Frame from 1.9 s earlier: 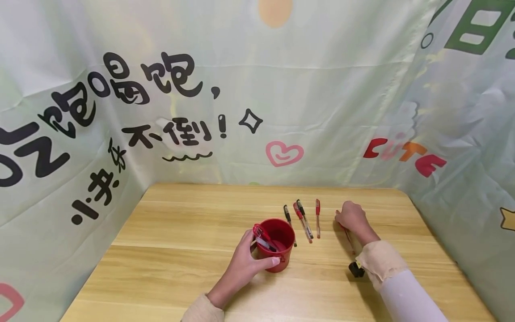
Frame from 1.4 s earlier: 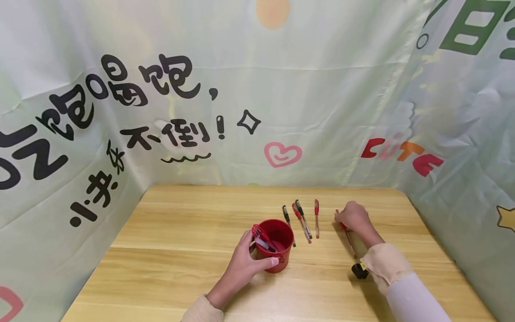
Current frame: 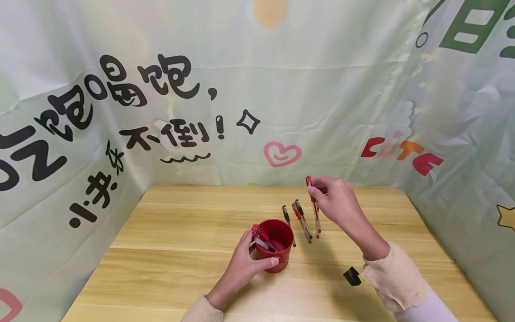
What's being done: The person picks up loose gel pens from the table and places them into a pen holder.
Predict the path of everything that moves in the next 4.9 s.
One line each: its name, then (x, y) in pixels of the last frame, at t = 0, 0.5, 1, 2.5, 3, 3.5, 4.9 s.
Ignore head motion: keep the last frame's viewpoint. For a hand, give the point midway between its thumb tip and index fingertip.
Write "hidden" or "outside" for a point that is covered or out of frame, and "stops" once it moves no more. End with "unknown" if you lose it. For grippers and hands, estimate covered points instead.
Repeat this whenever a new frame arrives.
red gel pen: (314, 204) (297, 203) (278, 208) (268, 233) (267, 234) stops
right hand: (314, 186) (297, 189) (278, 201) (268, 227) (266, 229) (267, 230) (294, 198)

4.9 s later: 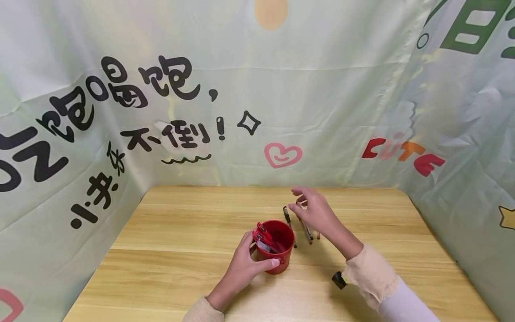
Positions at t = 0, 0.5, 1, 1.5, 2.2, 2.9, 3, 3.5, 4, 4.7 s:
red gel pen: (319, 235) (319, 235) (319, 235) (316, 219) (322, 222) (325, 220) (325, 219) (318, 208) (306, 193) (290, 195)
right hand: (294, 199) (311, 199) (318, 206) (323, 212) (325, 213) (328, 214) (325, 211) (319, 197) (309, 187) (298, 187)

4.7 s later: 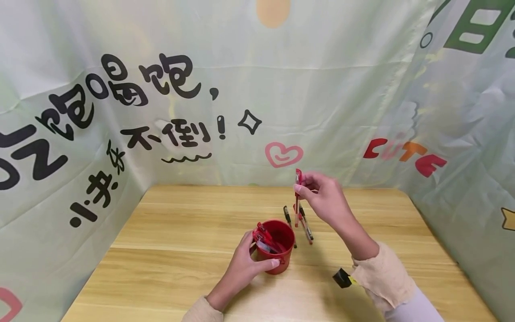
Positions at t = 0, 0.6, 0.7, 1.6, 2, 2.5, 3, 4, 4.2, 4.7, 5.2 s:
red gel pen: (298, 198) (278, 212) (277, 215) (272, 229) stops
right hand: (299, 187) (279, 201) (277, 204) (271, 223) (272, 228) (271, 230) (273, 230) (294, 202) (300, 201) (308, 205) (307, 208)

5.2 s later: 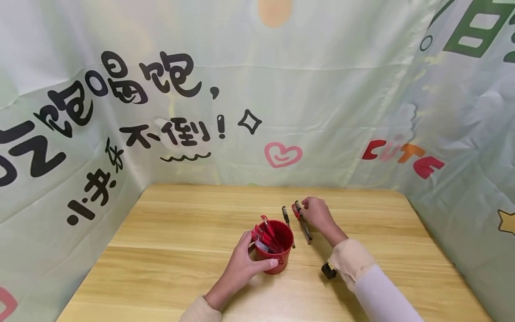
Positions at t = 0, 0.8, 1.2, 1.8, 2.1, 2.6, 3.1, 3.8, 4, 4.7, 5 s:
black gel pen: (304, 220) (306, 220) (310, 222) (314, 217) (310, 213) (295, 204) (286, 206) (276, 226) (274, 227) (270, 233) (270, 234)
right hand: (306, 208) (311, 213) (313, 215) (311, 212) (307, 204) (294, 194) (286, 198) (276, 215) (275, 220) (272, 231) (272, 233)

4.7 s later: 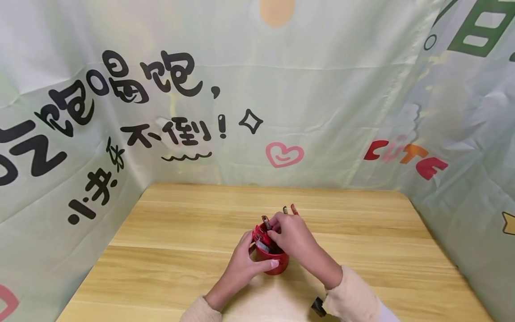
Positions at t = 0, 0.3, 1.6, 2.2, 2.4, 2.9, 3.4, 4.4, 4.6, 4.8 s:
red gel pen: (295, 210) (295, 210) (295, 210) (295, 210) (295, 210) (301, 224) (302, 222) (309, 226) (308, 221) (304, 219)
right hand: (273, 232) (273, 233) (295, 201) (304, 202) (303, 205) (302, 209) (304, 218) (305, 221) (305, 216) (302, 211)

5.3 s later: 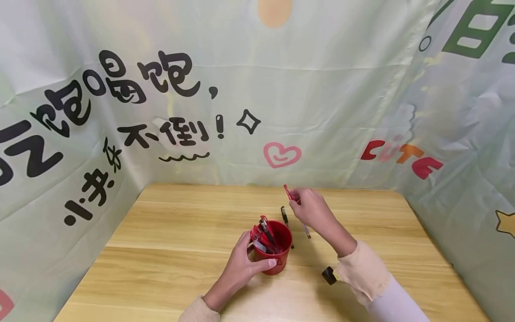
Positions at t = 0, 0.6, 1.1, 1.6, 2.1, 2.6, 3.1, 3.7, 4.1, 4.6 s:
red gel pen: (297, 211) (286, 206) (274, 218) (266, 231) (261, 235) (260, 237) stops
right hand: (293, 199) (283, 194) (273, 210) (267, 229) (264, 237) (266, 241) (267, 242) (267, 236) (281, 208) (290, 202)

